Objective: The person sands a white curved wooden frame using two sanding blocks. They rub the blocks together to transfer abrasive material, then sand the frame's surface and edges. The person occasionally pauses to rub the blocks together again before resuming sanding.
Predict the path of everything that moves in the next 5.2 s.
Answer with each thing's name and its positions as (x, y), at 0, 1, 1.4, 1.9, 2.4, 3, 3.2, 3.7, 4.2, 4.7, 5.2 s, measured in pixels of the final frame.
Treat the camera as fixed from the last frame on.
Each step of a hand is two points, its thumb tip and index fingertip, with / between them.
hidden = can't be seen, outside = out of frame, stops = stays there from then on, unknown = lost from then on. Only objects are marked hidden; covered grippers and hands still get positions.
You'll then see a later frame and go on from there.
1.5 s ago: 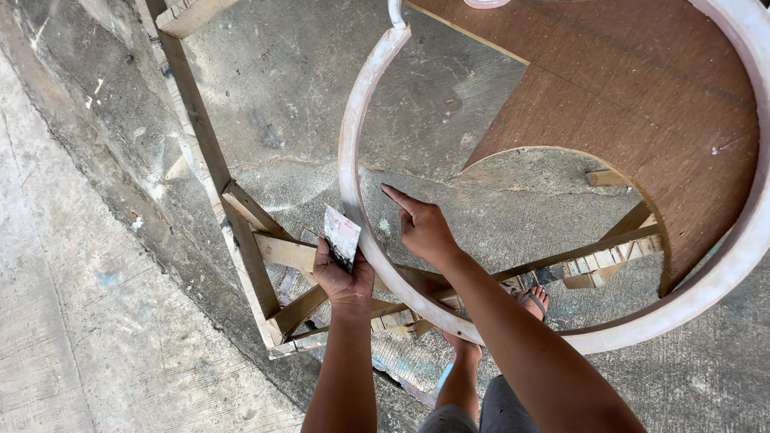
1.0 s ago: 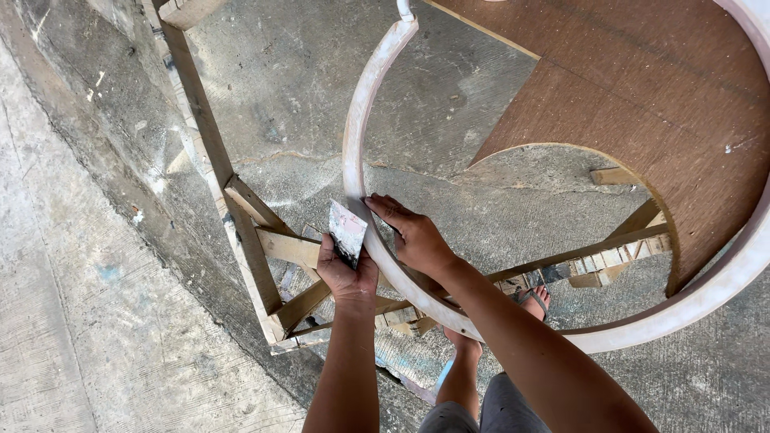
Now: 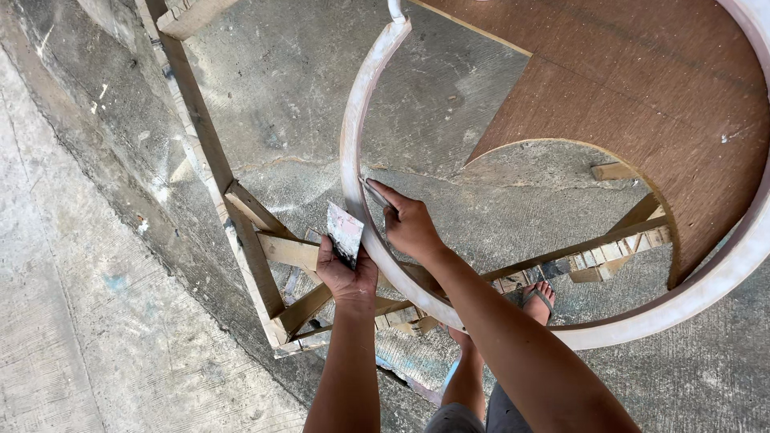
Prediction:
white curved wooden ring frame: (417, 297) (419, 300) (420, 304) (416, 304) (422, 308) (402, 327) (402, 327) (408, 306) (431, 304) stops
flat sanding block with pink and white smears: (344, 232) (343, 233) (335, 234) (340, 242) (342, 239) (358, 263) (361, 263) (329, 262) (349, 228) (320, 229) (318, 229)
flat sanding block with black grip and white smears: (377, 196) (388, 235) (421, 232) (379, 210) (416, 263) (394, 246) (391, 246) (417, 241) (419, 196) (377, 201) (376, 213)
left hand: (324, 235)/(337, 219) (322, 235)/(336, 220) (304, 237)/(312, 225) (316, 243)/(326, 231) (314, 241)/(325, 231) (331, 241)/(339, 255) (338, 238)/(345, 253) (297, 258)/(321, 246) (328, 246)/(344, 228) (311, 249)/(327, 230) (309, 251)/(322, 230)
right hand: (390, 213)/(367, 181) (404, 243)/(370, 226) (440, 244)/(413, 225) (388, 222)/(368, 197) (438, 268)/(408, 259) (437, 271)/(375, 265) (442, 267)/(383, 264) (429, 245)/(408, 229) (429, 203)/(417, 184) (394, 213)/(364, 195) (392, 222)/(358, 205)

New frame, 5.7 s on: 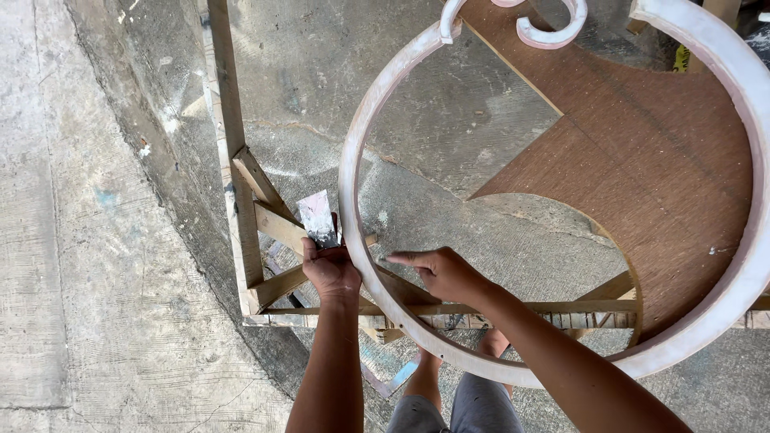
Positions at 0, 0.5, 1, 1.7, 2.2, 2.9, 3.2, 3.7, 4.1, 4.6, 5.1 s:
flat sanding block with pink and white smears: (318, 219) (318, 220) (320, 218) (321, 221) (322, 221) (325, 232) (326, 230) stops
flat sanding block with black grip and white smears: (397, 261) (373, 199) (387, 249) (379, 210) (397, 253) (373, 238) (392, 276) (387, 219) (394, 275) (397, 229) (380, 219)
left hand: (303, 237)/(322, 219) (302, 236)/(322, 218) (304, 234)/(324, 217) (305, 236)/(321, 220) (305, 235)/(321, 220) (308, 253)/(324, 237) (310, 248)/(327, 233) stops
right hand: (419, 270)/(387, 255) (387, 218)/(366, 187) (409, 256)/(378, 246) (386, 221)/(384, 197) (408, 253)/(385, 245) (394, 259)/(368, 235) (405, 288)/(372, 262) (403, 242)/(379, 208) (422, 293)/(383, 268) (403, 240)/(400, 208) (395, 239)/(370, 205)

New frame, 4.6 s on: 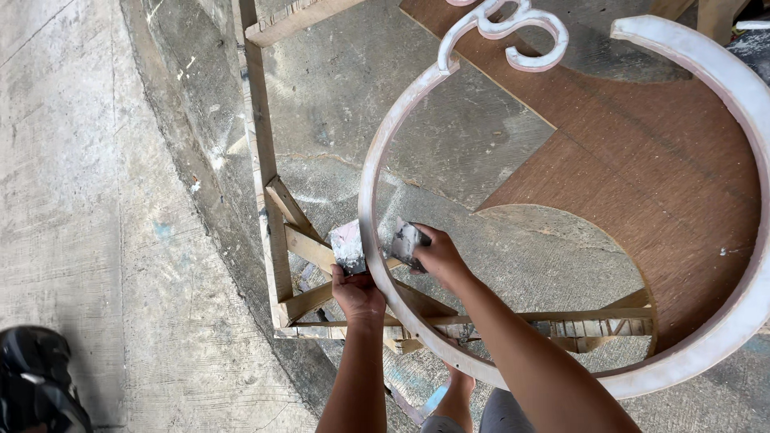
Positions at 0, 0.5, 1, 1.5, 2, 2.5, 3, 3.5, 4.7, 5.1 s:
white curved wooden ring frame: (417, 330) (421, 330) (421, 331) (420, 330) (422, 333) (422, 332) (422, 333) (420, 331) (412, 365) (412, 365)
flat sanding block with pink and white smears: (349, 247) (351, 249) (350, 246) (349, 248) (349, 249) (350, 249) (351, 247) (349, 249) (378, 318) (352, 345)
flat sanding block with black grip and white smears: (409, 244) (391, 234) (406, 283) (405, 232) (404, 240) (388, 217) (400, 265) (446, 280) (478, 309) (450, 323)
left hand: (332, 265)/(348, 252) (332, 263)/(350, 249) (332, 262)/(351, 249) (331, 262)/(347, 249) (332, 265)/(348, 250) (333, 264)/(347, 250) (333, 261)/(350, 250) (331, 262)/(348, 250) (339, 299)/(347, 307) (320, 324)/(337, 324)
right hand: (415, 254)/(412, 224) (405, 252)/(381, 221) (426, 291)/(391, 274) (411, 239)/(411, 218) (418, 242)/(403, 230) (404, 230)/(385, 212) (419, 266)/(388, 260) (462, 289)/(435, 278) (504, 326)/(467, 292) (470, 326)/(461, 302)

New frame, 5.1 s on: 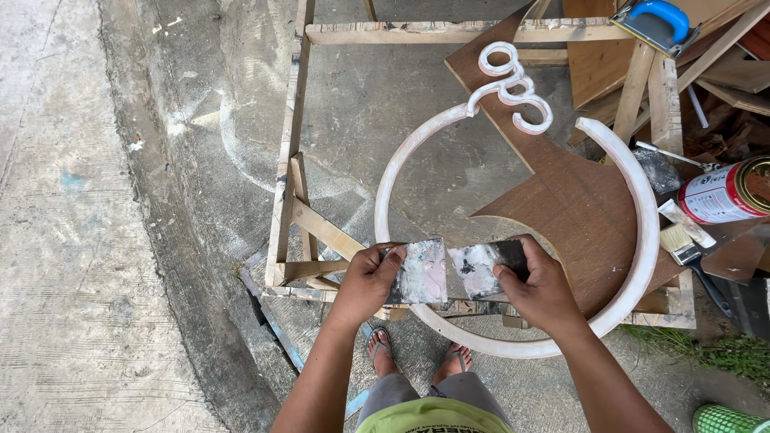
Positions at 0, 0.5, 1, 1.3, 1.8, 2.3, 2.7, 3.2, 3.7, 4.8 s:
white curved wooden ring frame: (420, 310) (420, 310) (420, 310) (420, 310) (420, 310) (420, 310) (440, 320) (431, 304) (417, 307) (372, 238)
flat sanding block with pink and white smears: (417, 272) (425, 283) (424, 275) (433, 278) (446, 275) (452, 266) (420, 287) (402, 270) (383, 267) (370, 191)
flat sanding block with black grip and white smears: (487, 267) (499, 270) (507, 294) (503, 264) (507, 272) (514, 313) (558, 269) (655, 259) (642, 262) (565, 350)
left hand: (396, 253)/(407, 256) (406, 257)/(415, 261) (405, 251)/(407, 255) (418, 252)/(421, 268) (430, 247)/(434, 264) (432, 248)/(442, 256) (392, 282)/(387, 272) (382, 265)/(378, 255) (365, 266)/(369, 259) (351, 183)/(357, 179)
right hand: (501, 270)/(500, 253) (505, 270)/(506, 249) (520, 292)/(512, 277) (520, 262)/(513, 248) (526, 267)/(512, 250) (520, 299)/(509, 292) (567, 276)/(564, 271) (663, 265)/(670, 257) (650, 271)/(656, 265) (569, 366)/(571, 385)

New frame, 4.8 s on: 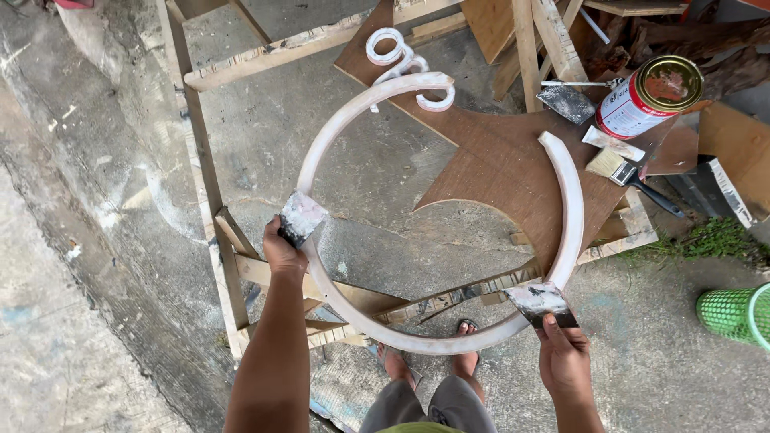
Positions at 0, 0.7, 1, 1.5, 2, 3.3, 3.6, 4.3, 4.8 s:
white curved wooden ring frame: (315, 267) (312, 243) (313, 235) (317, 215) (315, 215) stops
flat sanding block with pink and white smears: (301, 219) (295, 264) (300, 263) (304, 245) (304, 246) (307, 247) (304, 247) (308, 253) (307, 259)
flat sanding block with black grip and white smears: (540, 306) (398, 227) (351, 214) (343, 187) (336, 180) (340, 226) (350, 221) (338, 229) (343, 200)
left hand: (278, 219)/(282, 212) (277, 263)/(289, 250) (282, 265)/(293, 250) (286, 246)/(296, 230) (288, 245)/(298, 231) (290, 250)/(298, 238) (287, 250)/(296, 237) (290, 256)/(299, 243) (289, 262)/(298, 248)
right hand: (549, 320)/(556, 339) (406, 230)/(403, 225) (357, 217)/(353, 214) (351, 196)/(346, 181) (346, 194)/(328, 170) (343, 236)/(325, 218) (361, 232)/(340, 217) (341, 238)/(322, 214) (356, 218)/(339, 190)

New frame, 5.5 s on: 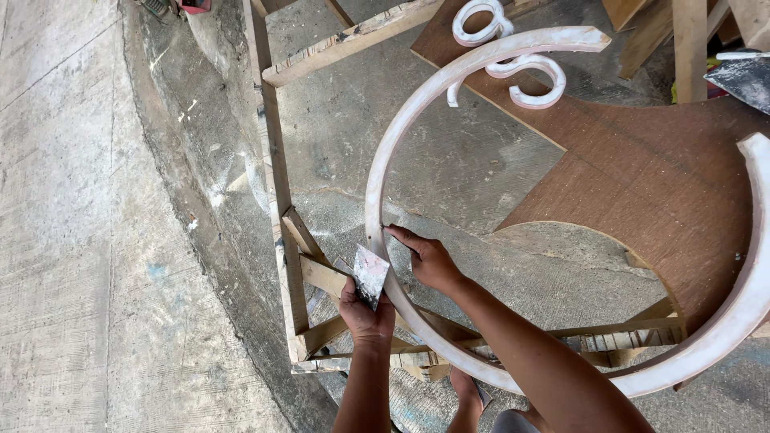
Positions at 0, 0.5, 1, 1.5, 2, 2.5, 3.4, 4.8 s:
flat sanding block with black grip and white smears: (399, 237) (406, 257) (421, 267) (397, 230) (425, 274) (403, 234) (403, 241) (399, 261)
left hand: (349, 277)/(361, 264) (344, 276)/(361, 263) (346, 281)/(353, 266) (345, 284)/(351, 269) (345, 285)/(352, 269) (344, 285)/(352, 270) (347, 294)/(352, 277) (344, 292)/(360, 277)
right hand: (414, 254)/(385, 228) (420, 272)/(389, 248) (437, 283)/(409, 261) (416, 253)/(384, 219) (442, 285)/(410, 274) (407, 248)/(405, 216) (417, 260)/(393, 235) (419, 278)/(384, 250)

